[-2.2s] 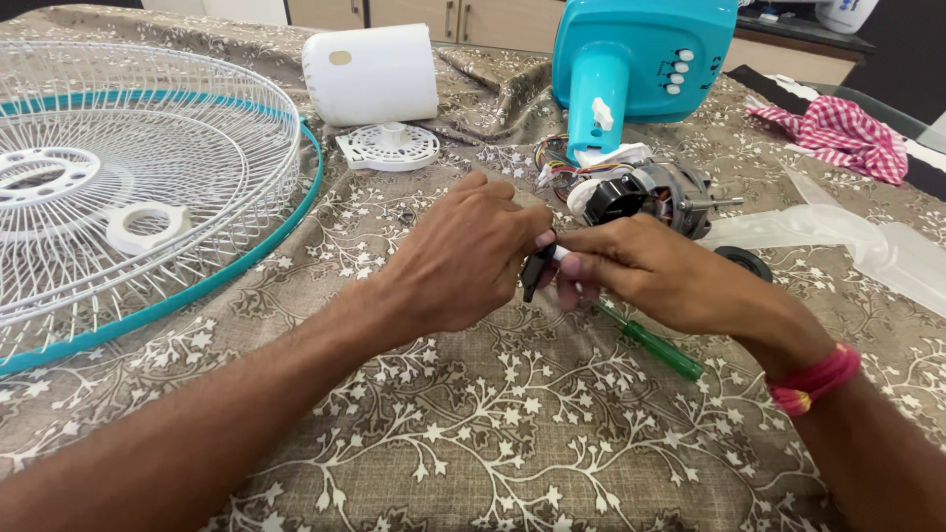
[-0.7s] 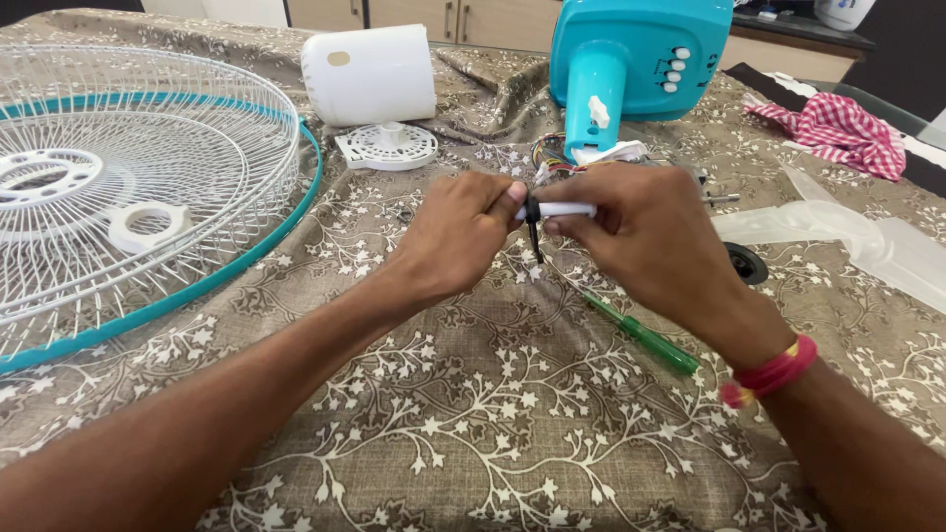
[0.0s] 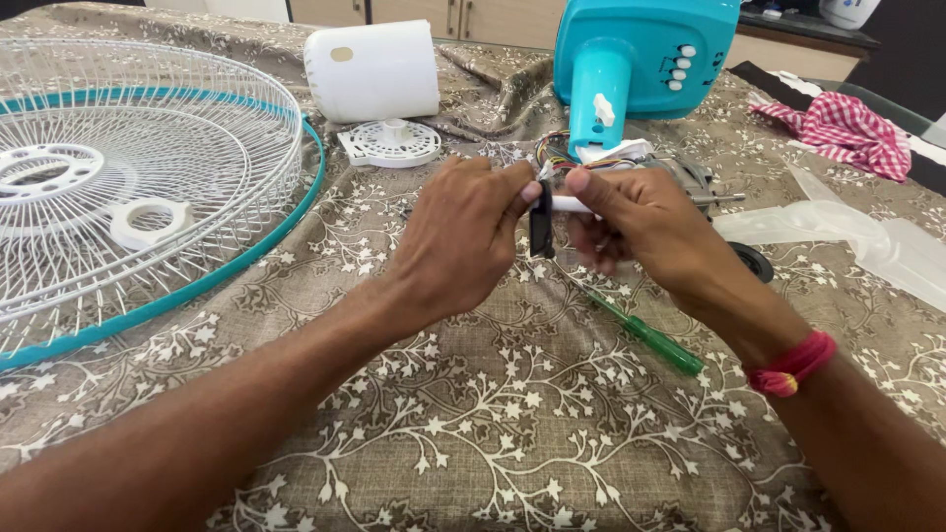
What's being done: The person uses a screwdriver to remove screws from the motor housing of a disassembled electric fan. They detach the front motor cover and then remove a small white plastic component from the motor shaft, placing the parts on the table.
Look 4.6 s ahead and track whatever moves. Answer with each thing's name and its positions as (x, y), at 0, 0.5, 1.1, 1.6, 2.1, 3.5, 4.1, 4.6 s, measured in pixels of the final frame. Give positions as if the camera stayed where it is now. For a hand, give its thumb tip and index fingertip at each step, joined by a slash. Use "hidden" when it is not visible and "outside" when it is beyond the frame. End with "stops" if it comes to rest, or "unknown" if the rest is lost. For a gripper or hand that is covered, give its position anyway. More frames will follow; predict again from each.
white plastic knob with flared head: (571, 204) (569, 205) (579, 207) (577, 209) (577, 208) (582, 214) (592, 213) (581, 211)
right hand: (575, 177)/(580, 242) (574, 180)/(571, 233) (562, 218)/(565, 211) (568, 208)/(576, 213) (565, 215)/(572, 216) (564, 222)/(566, 210) (563, 211)/(563, 220) (553, 229)/(560, 209)

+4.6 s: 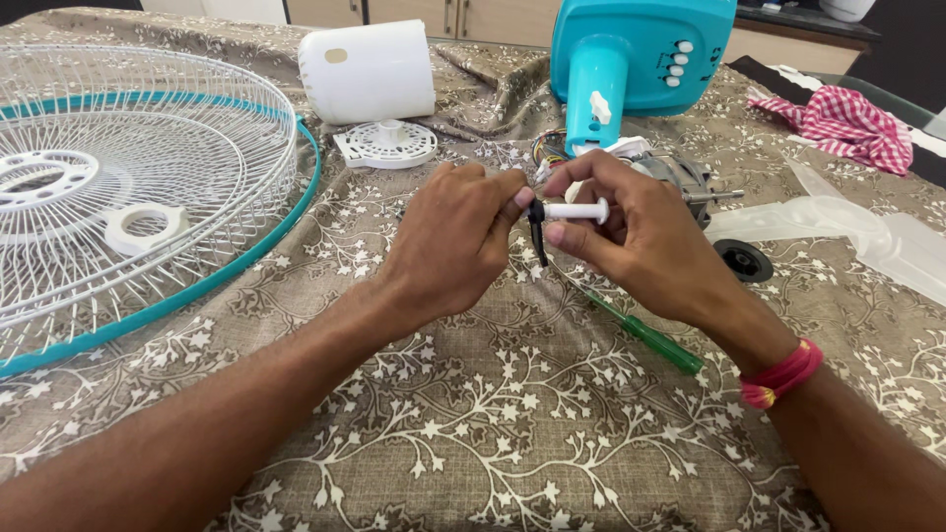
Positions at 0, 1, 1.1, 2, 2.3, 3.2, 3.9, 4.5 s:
black plastic gearbox cover: (538, 231) (562, 234) (561, 232) (506, 331) stops
white plastic knob with flared head: (576, 211) (588, 215) (587, 217) (603, 200) (565, 193) (468, 176) (476, 172) hidden
thin white plastic shaft: hidden (536, 216) (538, 218) (493, 178) (478, 193) (414, 166) (424, 185) (396, 198)
left hand: (526, 193)/(505, 220) (547, 218)/(523, 215) (546, 222)/(526, 212) (487, 178)/(490, 192) (490, 181)/(485, 176) (421, 155)/(413, 148) (432, 175)/(421, 164) (408, 176)/(389, 179)
right hand: (549, 230)/(557, 209) (577, 185)/(584, 231) (576, 187)/(585, 236) (583, 198)/(584, 183) (570, 171)/(561, 174) (472, 184)/(467, 167) (487, 190)/(481, 170) (433, 185)/(448, 179)

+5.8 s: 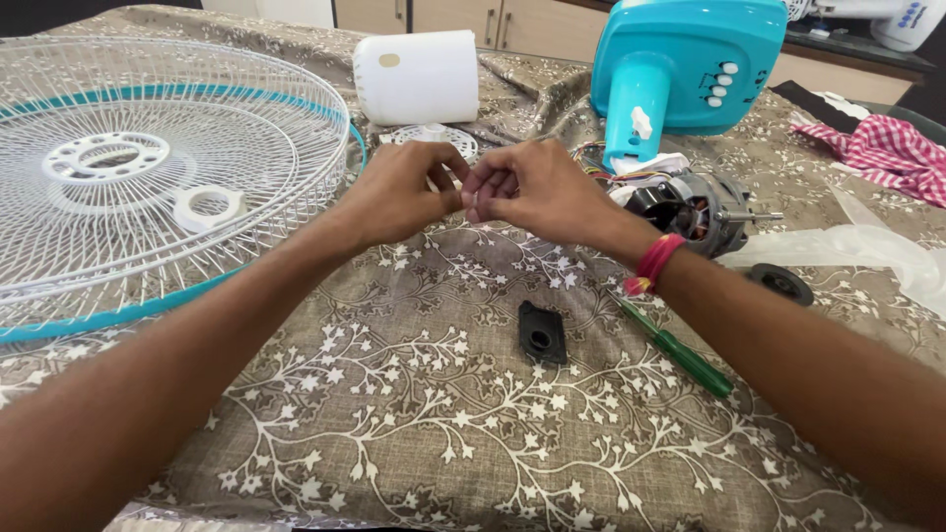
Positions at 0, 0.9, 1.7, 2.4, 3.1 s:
small round white plastic gear: hidden (468, 189) (633, 215) (650, 232) (649, 227)
left hand: (466, 198)/(463, 183) (466, 172)/(452, 198) (561, 214)/(553, 179) (640, 248)/(614, 189) (645, 236)/(617, 212)
right hand: (472, 205)/(470, 199) (490, 180)/(479, 197) (643, 219)/(634, 201) (666, 231)/(663, 216) (672, 230)/(670, 219)

